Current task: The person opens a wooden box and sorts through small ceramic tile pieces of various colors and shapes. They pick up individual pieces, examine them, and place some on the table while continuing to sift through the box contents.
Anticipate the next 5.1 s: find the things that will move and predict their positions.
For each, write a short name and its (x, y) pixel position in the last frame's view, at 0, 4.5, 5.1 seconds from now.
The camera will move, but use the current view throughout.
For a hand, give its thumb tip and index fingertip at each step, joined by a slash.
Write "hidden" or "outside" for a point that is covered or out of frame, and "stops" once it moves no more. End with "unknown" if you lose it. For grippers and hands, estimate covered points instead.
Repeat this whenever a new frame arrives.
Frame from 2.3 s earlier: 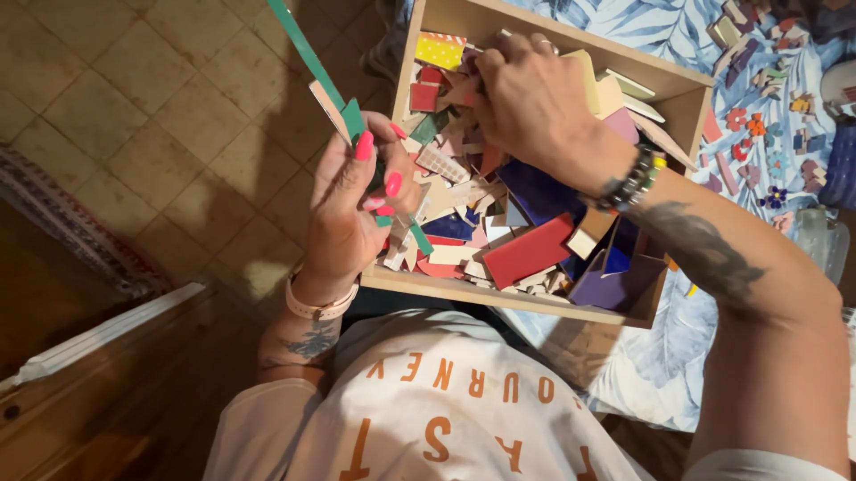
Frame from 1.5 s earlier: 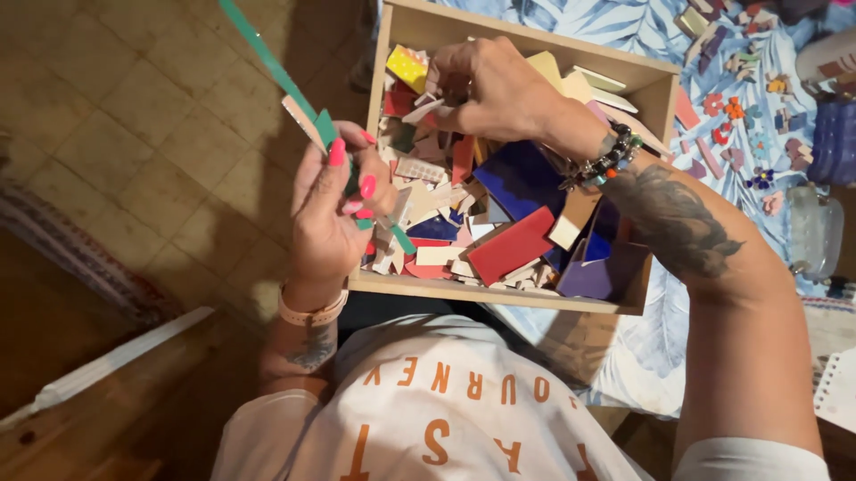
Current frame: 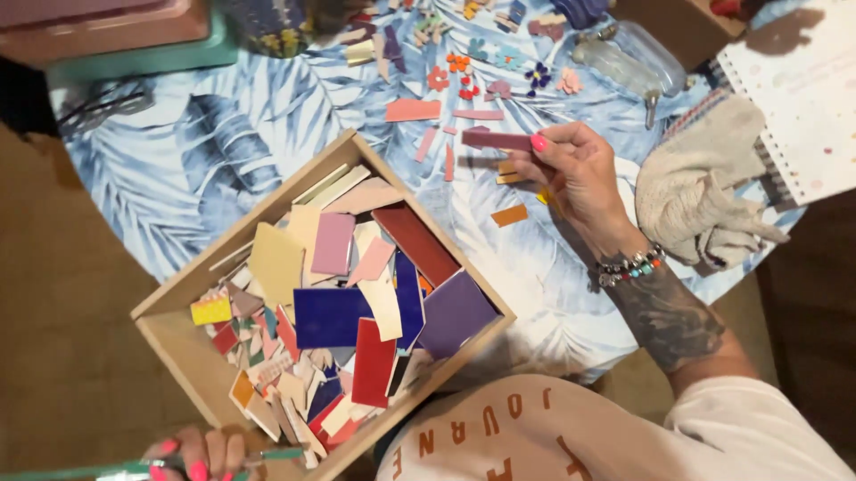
bunch of long green and beige tile strips: (147, 469) (252, 459) (304, 293)
maroon tile strip: (499, 140) (539, 120) (465, 271)
left hand: (163, 471)/(160, 449) (114, 435)/(140, 471) (268, 445)/(317, 371)
right hand: (538, 142)/(542, 140) (590, 110)/(585, 92) (337, 459)/(321, 413)

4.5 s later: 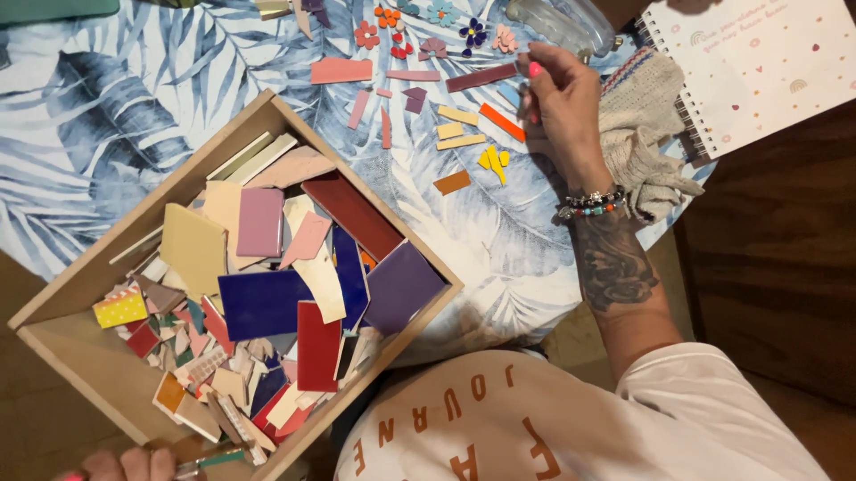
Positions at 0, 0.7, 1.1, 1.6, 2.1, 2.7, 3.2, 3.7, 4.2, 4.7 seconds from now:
bunch of long green and beige tile strips: (198, 466) (250, 256) (299, 216) hidden hidden (222, 77) stops
long white tile strip: hidden hidden hidden hidden hidden hidden (170, 276) (170, 276) (135, 311) (81, 365)
yellow polka-dot tile: (120, 310) (120, 310) (120, 310) (120, 310) (120, 310) (148, 334) (170, 354) (173, 355) stops
left hand: (15, 469)/outside (194, 467)/(251, 371) (233, 419)/(294, 376) (31, 462)/(23, 375) outside (187, 327)/(134, 284) (246, 387)/(210, 340) (155, 313)/(141, 294) (105, 357)/(132, 342) (74, 444)/(94, 430)
right hand: (532, 67)/(527, 48) (286, 464)/(261, 417) (278, 393)/(304, 387) (204, 122)/(223, 127) unknown

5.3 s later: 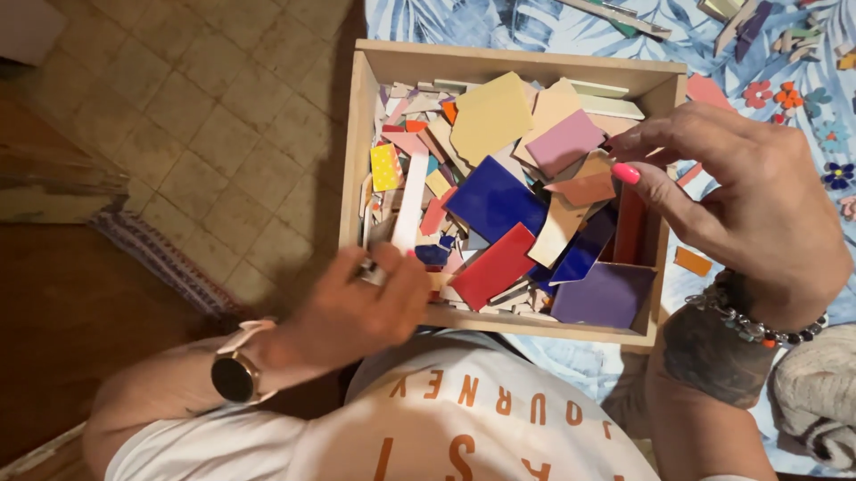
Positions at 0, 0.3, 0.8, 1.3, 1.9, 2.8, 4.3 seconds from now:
red rectangular tile: (494, 267) (494, 267) (494, 267) (494, 267) (494, 267) (479, 290) (768, 162)
long white tile strip: (411, 203) (425, 213) (425, 239) stops
left hand: (404, 264)/(389, 279) (444, 267)/(443, 286) (393, 123)/(402, 118) (395, 112)/(415, 110) (426, 112)/(440, 101) (380, 249)/(384, 245) (467, 170)/(468, 155)
right hand: (628, 170)/(625, 147) (624, 179)/(620, 154) (617, 186)/(613, 164) (623, 188)/(615, 163) (614, 188)/(610, 165) (493, 284)/(501, 263) (786, 185)/(753, 133)

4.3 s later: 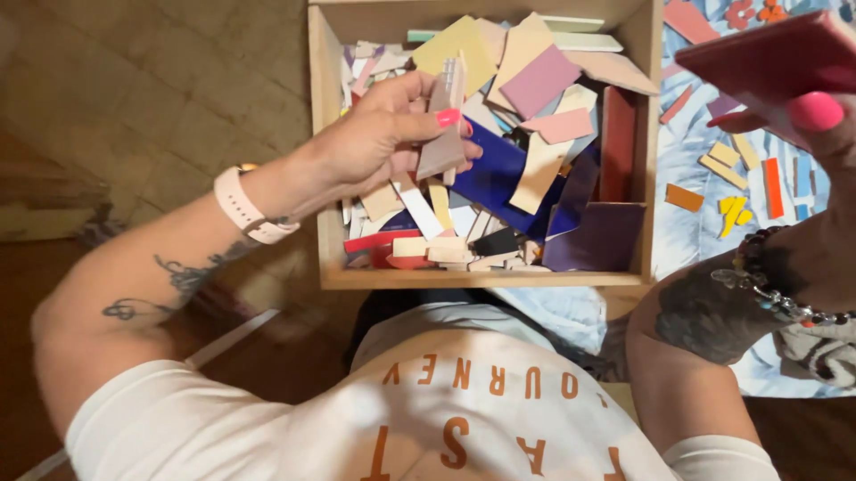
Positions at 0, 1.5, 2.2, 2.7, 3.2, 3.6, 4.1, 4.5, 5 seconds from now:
red rectangular tile: (769, 69) hidden hidden hidden outside (508, 195) (434, 223) stops
lilac tile strip: (453, 114) (492, 121) (486, 132) (490, 134) (487, 114) (486, 131) (534, 127) (588, 125) (834, 132)
green triangular tile: (439, 140) (478, 127) (459, 144) (455, 155) (454, 141) (450, 140) (475, 144) (491, 153) hidden
black tile strip: hidden (481, 96) (470, 121) (473, 127) (469, 107) (464, 114) hidden hidden hidden
left hand: (451, 120)/(452, 105) (506, 136)/(521, 100) (476, 79)/(513, 103) (445, 63)/(514, 107) (489, 127)/(503, 80) (499, 143)/(498, 121) (524, 171)/(520, 136) (517, 177)/(545, 135) (443, 117)/(488, 101)

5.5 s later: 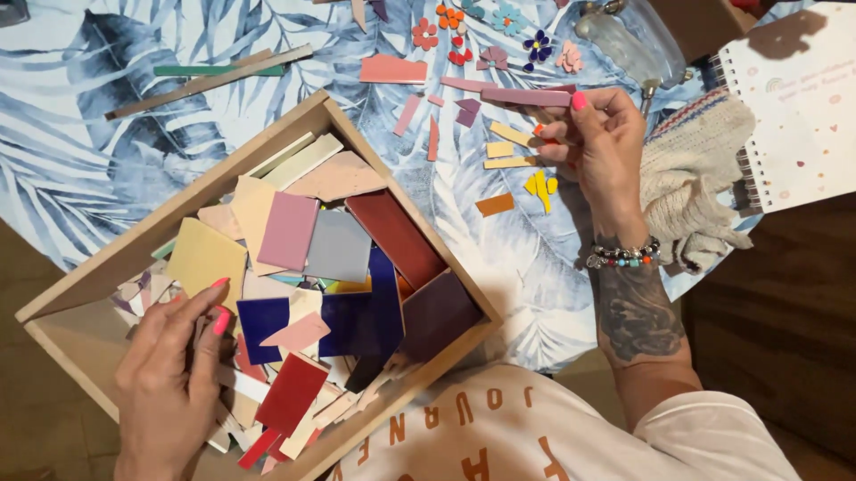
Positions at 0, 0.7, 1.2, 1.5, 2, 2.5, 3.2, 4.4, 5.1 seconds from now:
red rectangular tile: (290, 393) (290, 393) (290, 393) (290, 393) (285, 427) (252, 329) (307, 389) (240, 429) (277, 473)
lilac tile strip: (528, 96) (530, 90) (352, 230) (328, 263) (289, 320) stops
left hand: (214, 322)/(218, 286) (209, 325)/(218, 288) (174, 344)/(180, 315) (184, 344)/(172, 315) (81, 397)/(57, 362) (225, 430)/(227, 399) (148, 390)/(149, 399) unknown
right hand: (575, 97)/(576, 106) (573, 101)/(576, 109) (361, 236)/(378, 218) (282, 365)/(261, 353) (272, 450)/(275, 427) (266, 343)/(278, 340) (311, 399)/(311, 383) (248, 428)/(251, 435) (269, 461)/(262, 473)

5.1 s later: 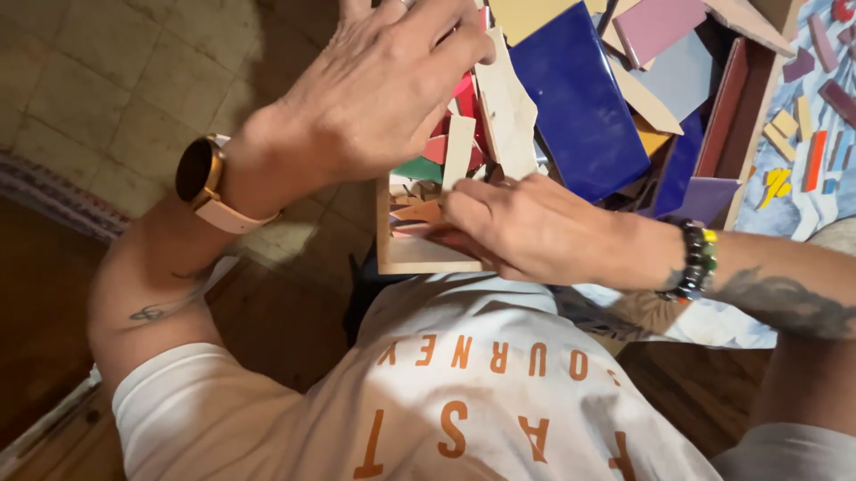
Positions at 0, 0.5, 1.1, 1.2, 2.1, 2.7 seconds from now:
red rectangular tile: (448, 238) (460, 161) (505, 101) (546, 90) (705, 122) (591, 232)
left hand: (440, 94)/(477, 55) (432, 81)/(484, 41) (431, 54)/outside (459, 63)/(480, 54) (430, 205)/(454, 220) (482, 153)/(505, 139)
right hand: (471, 218)/(460, 223) (484, 152)/(498, 149) (552, 103)/(533, 84) (575, 95)/(542, 69) (705, 134)/(750, 109) (631, 231)/(642, 242)

